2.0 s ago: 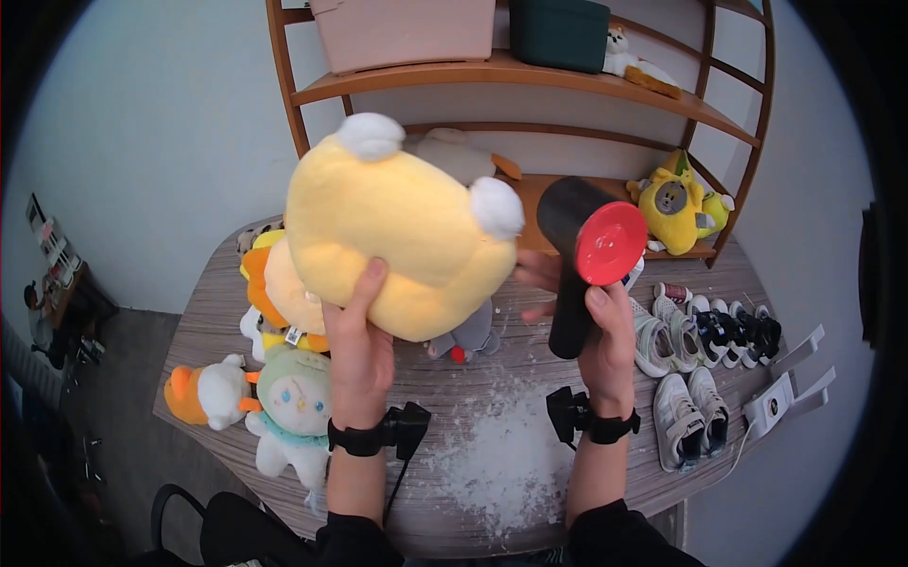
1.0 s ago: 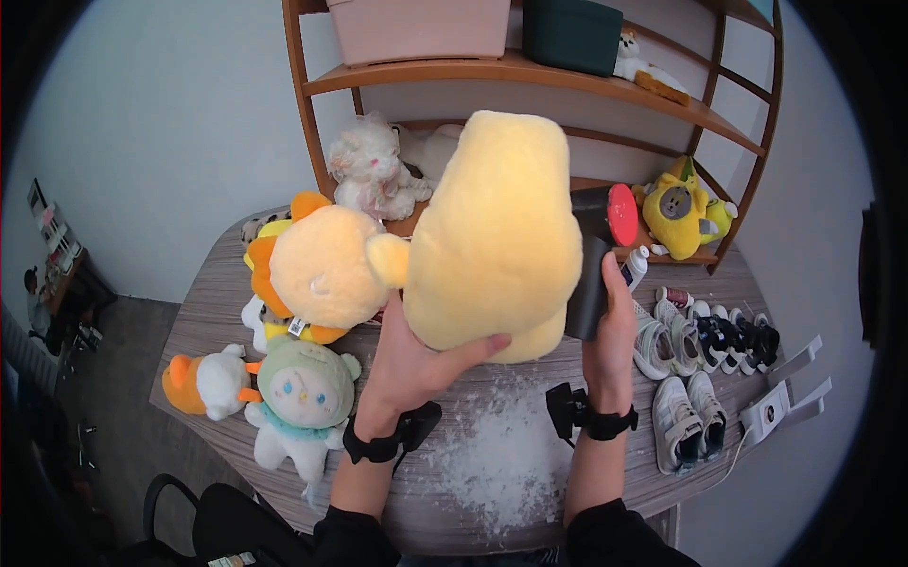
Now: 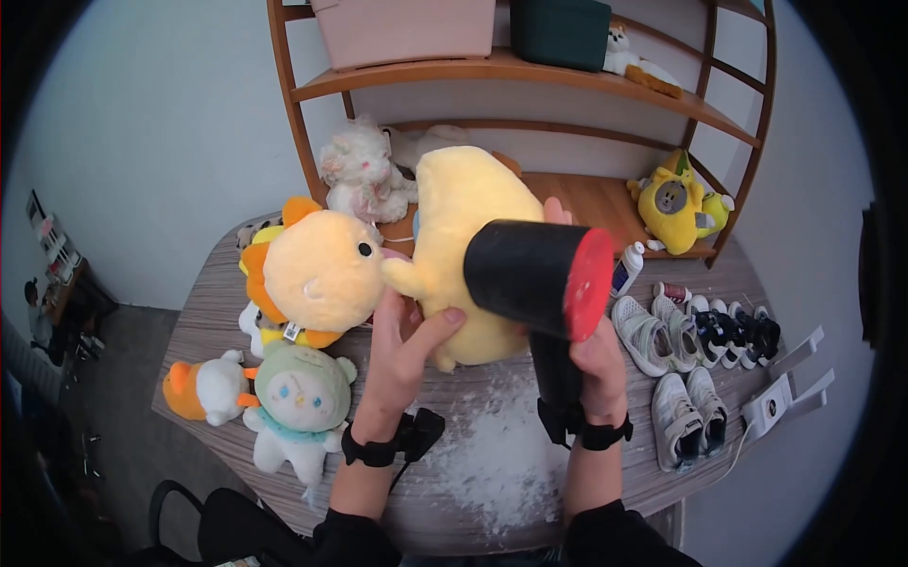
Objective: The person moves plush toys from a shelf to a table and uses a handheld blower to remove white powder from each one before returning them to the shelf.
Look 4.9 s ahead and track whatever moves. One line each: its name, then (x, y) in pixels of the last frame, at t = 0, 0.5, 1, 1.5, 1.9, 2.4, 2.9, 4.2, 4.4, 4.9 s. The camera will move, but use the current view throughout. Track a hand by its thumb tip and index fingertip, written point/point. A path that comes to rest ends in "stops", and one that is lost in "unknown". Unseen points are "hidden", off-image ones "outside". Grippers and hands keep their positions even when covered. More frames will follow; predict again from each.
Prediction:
round yellow plush with white feet: (461, 252) (404, 234) (349, 237) (384, 233) (440, 242) (540, 190) (626, 166) (601, 171) stops
black and red handheld blower: (543, 291) (477, 343) (571, 266) (543, 302) (551, 306) stops
gray cat cupcake plush: (451, 268) (451, 268) (451, 268) (451, 268) (451, 268) (451, 268) (451, 268) (451, 268) (451, 268) (503, 249)
left hand: (453, 307)/(442, 261) (351, 267)/(376, 231) (264, 282)/(296, 239) (294, 271)/(327, 231) (340, 267)/(379, 237) (384, 260)/(440, 250) (369, 259)/(402, 246) (453, 312)/(418, 289) (459, 321)/(430, 298) (455, 290)/(451, 268)
right hand: (573, 346)/(524, 267) (506, 386)/(507, 350) (570, 310)/(599, 282) (550, 325)/(564, 301) (542, 326)/(568, 278) (573, 244)/(593, 187) (643, 147)/(643, 160) (554, 220)/(559, 225) (500, 319)/(507, 293) (519, 291)/(546, 261)

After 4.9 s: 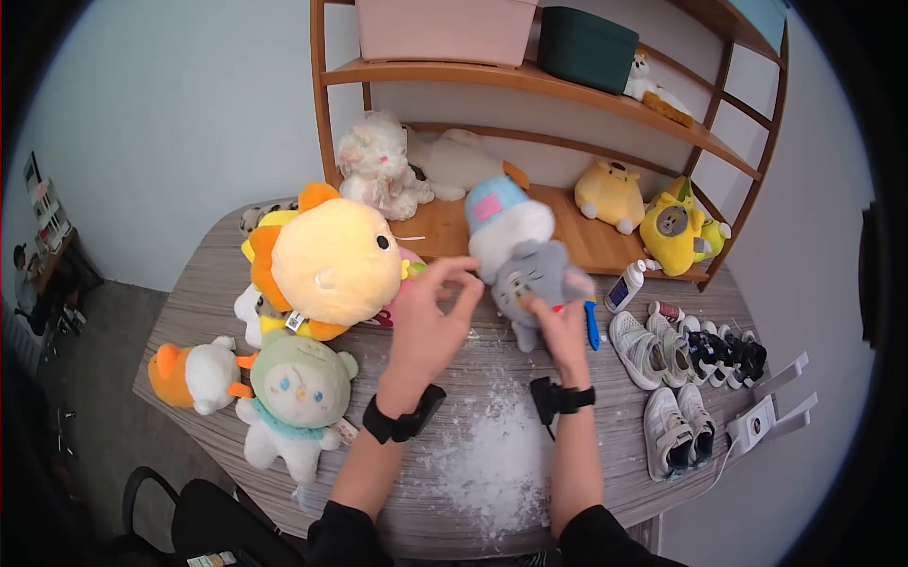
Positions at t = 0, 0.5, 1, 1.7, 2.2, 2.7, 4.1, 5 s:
black and red handheld blower: (554, 317) (554, 317) (554, 317) (570, 288) (636, 229) (584, 231) (563, 274) (580, 266)
gray cat cupcake plush: (521, 255) (543, 302) (527, 253) (441, 186) (455, 189) (452, 186) (480, 186) (489, 198)
left hand: (479, 291)/(475, 269) (472, 279)/(445, 248) (504, 324)/(473, 269) (463, 268)/(415, 229) (468, 272)/(427, 235) (467, 269)/(433, 235) (498, 288)/(429, 232) (469, 294)/(436, 230)
right hand: (532, 298)/(559, 271) (619, 287)/(618, 258) (632, 275)/(621, 271) (560, 312)/(574, 314) (623, 254)/(633, 255) (616, 261)/(577, 249) (591, 306)/(571, 273) (606, 306)/(576, 264)

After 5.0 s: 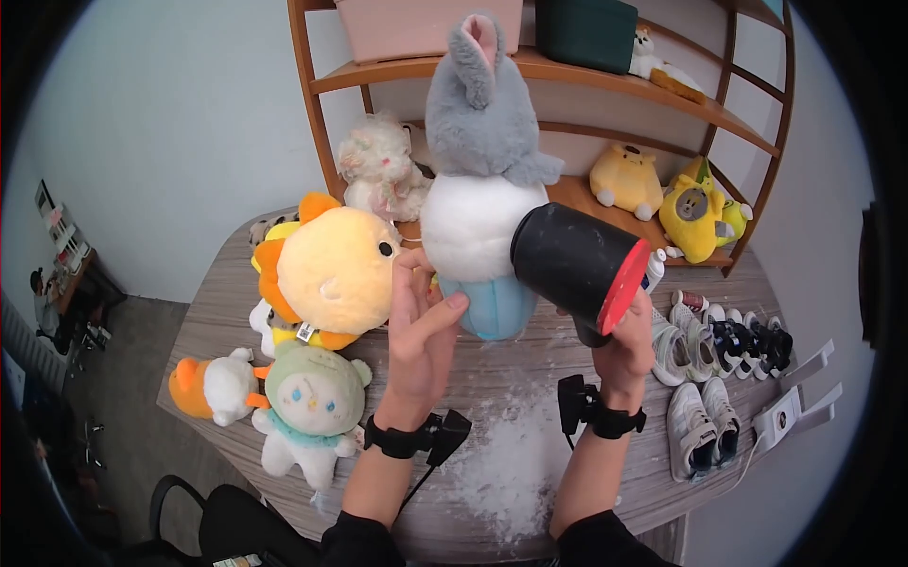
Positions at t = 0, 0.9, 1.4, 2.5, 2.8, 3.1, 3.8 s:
black and red handheld blower: (583, 269) (617, 259) (596, 262) (582, 261) (574, 265) (560, 252) (523, 258)
gray cat cupcake plush: (484, 198) (464, 193) (451, 185) (485, 194) (486, 201) (482, 206) (429, 221)
left hand: (464, 304)/(430, 236) (439, 318)/(425, 241) (464, 304)/(427, 235) (489, 303)/(411, 235) (487, 303)/(412, 232) (468, 292)/(405, 233) (402, 297)/(412, 243)
right hand: (615, 312)/(583, 264) (647, 297)/(600, 252) (630, 303)/(593, 259) (621, 289)/(588, 257) (621, 293)/(580, 261) (609, 285)/(562, 258) (575, 291)/(548, 259)

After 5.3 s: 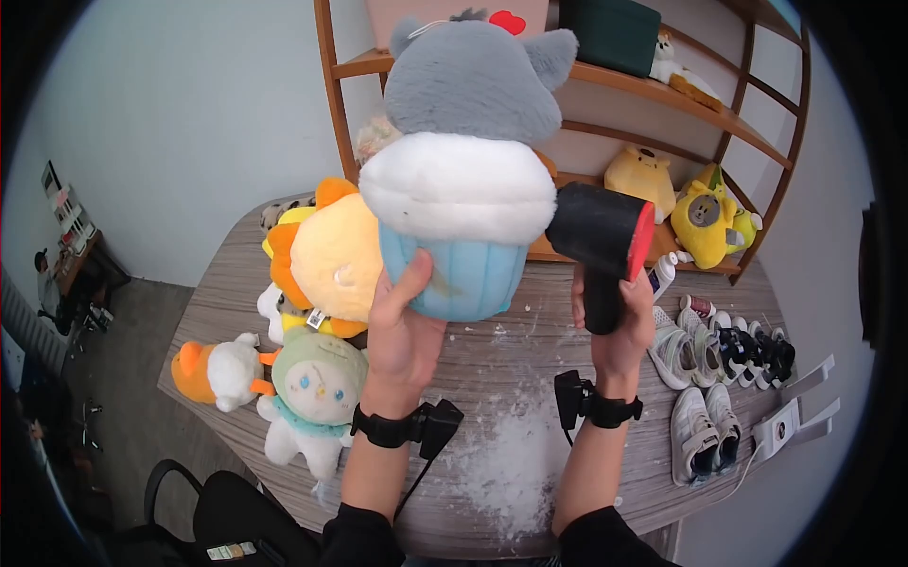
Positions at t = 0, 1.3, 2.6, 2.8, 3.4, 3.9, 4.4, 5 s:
black and red handheld blower: (600, 241) (561, 259) (490, 337) (542, 308) (614, 252) (624, 238) (580, 239) (569, 250)
gray cat cupcake plush: (461, 170) (395, 201) (374, 207) (369, 206) (447, 212) (430, 208) (399, 241) (400, 230)
left hand: (417, 249)/(424, 217) (367, 255)/(391, 218) (339, 251)/(397, 212) (324, 250)/(365, 206) (422, 267)/(435, 228) (395, 292)/(423, 233) (367, 300)/(370, 236) (391, 269)/(366, 227)
right hand: (633, 275)/(591, 244) (597, 286)/(567, 252) (533, 364)/(522, 316) (574, 339)/(562, 290) (648, 288)/(609, 254) (655, 274)/(605, 246) (625, 265)/(575, 253) (595, 284)/(577, 257)

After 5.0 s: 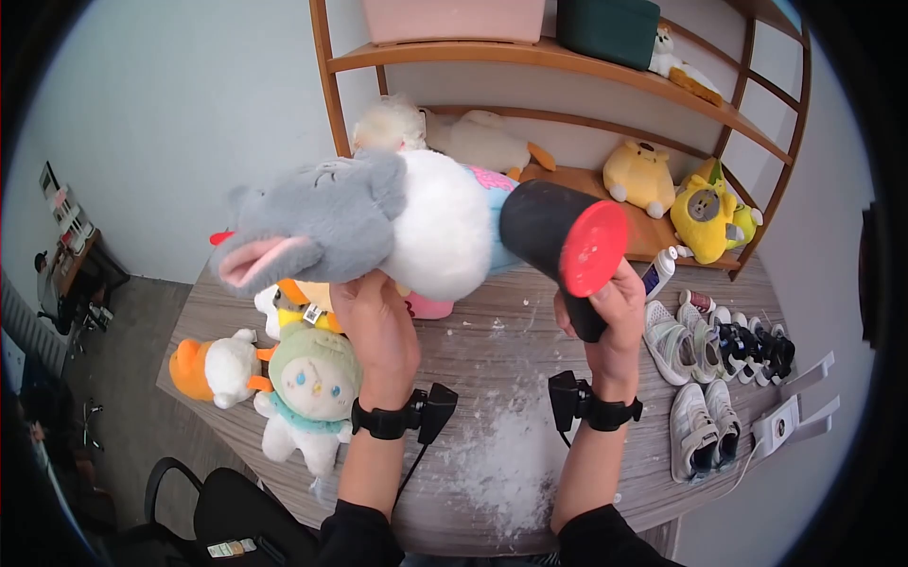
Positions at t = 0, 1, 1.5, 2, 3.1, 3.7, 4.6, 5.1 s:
black and red handheld blower: (566, 244) (518, 278) (554, 249) (569, 245) (540, 288) (560, 292) (573, 264) (554, 266)
gray cat cupcake plush: (394, 224) (389, 231) (396, 248) (379, 263) (364, 241) (401, 229) (448, 225) (441, 230)
left hand: (386, 264)/(360, 222) (414, 278)/(411, 235) (384, 317)/(367, 267) (340, 327)/(343, 269) (355, 300)/(348, 234) (403, 310)/(393, 281) (445, 265)/(401, 220) (418, 257)/(391, 215)
right hand: (593, 279)/(574, 251) (549, 310)/(543, 274) (599, 275)/(561, 259) (607, 273)/(574, 252) (576, 305)/(560, 288) (598, 310)/(572, 288) (605, 292)/(578, 269) (590, 290)/(565, 271)

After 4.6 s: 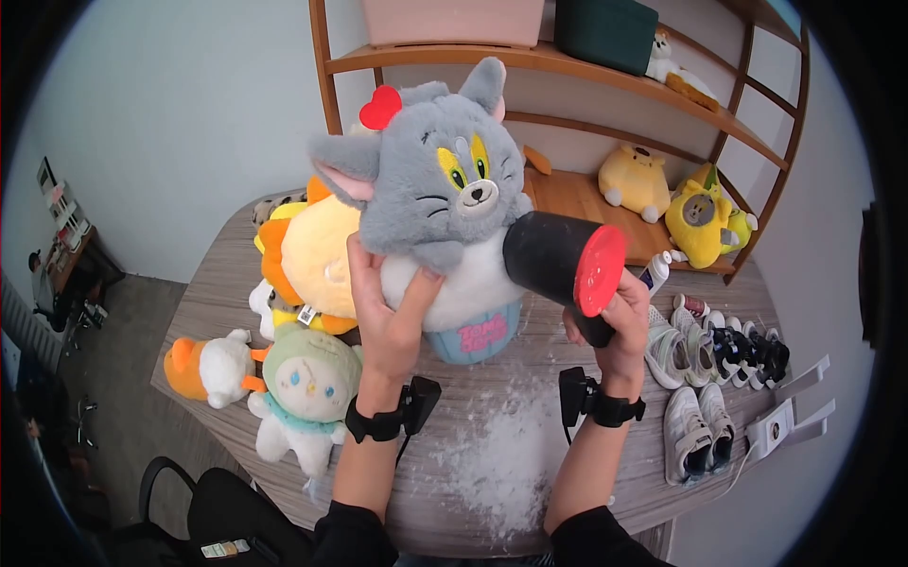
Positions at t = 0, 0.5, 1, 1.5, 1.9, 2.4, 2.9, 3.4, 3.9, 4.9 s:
black and red handheld blower: (567, 266) (549, 268) (598, 246) (586, 243) (533, 249) (548, 238) (564, 235) (580, 242) (588, 250) (605, 242)
gray cat cupcake plush: (444, 227) (437, 232) (436, 244) (482, 231) (432, 224) (420, 228) (408, 223) (434, 225) (468, 228) (486, 232)
left hand: (441, 266)/(398, 221) (414, 259)/(388, 216) (350, 287)/(372, 275) (421, 252)/(419, 235) (476, 275)/(410, 212) (432, 288)/(372, 218) (363, 290)/(371, 241) (357, 278)/(389, 249) (409, 249)/(408, 224) (487, 316)/(455, 241)
right hand: (600, 295)/(573, 272) (584, 293)/(560, 274) (628, 268)/(577, 265) (622, 261)/(573, 258) (568, 275)/(534, 255) (586, 263)/(548, 244) (606, 256)/(555, 257) (615, 265)/(555, 260) (616, 287)/(553, 259) (630, 284)/(595, 254)

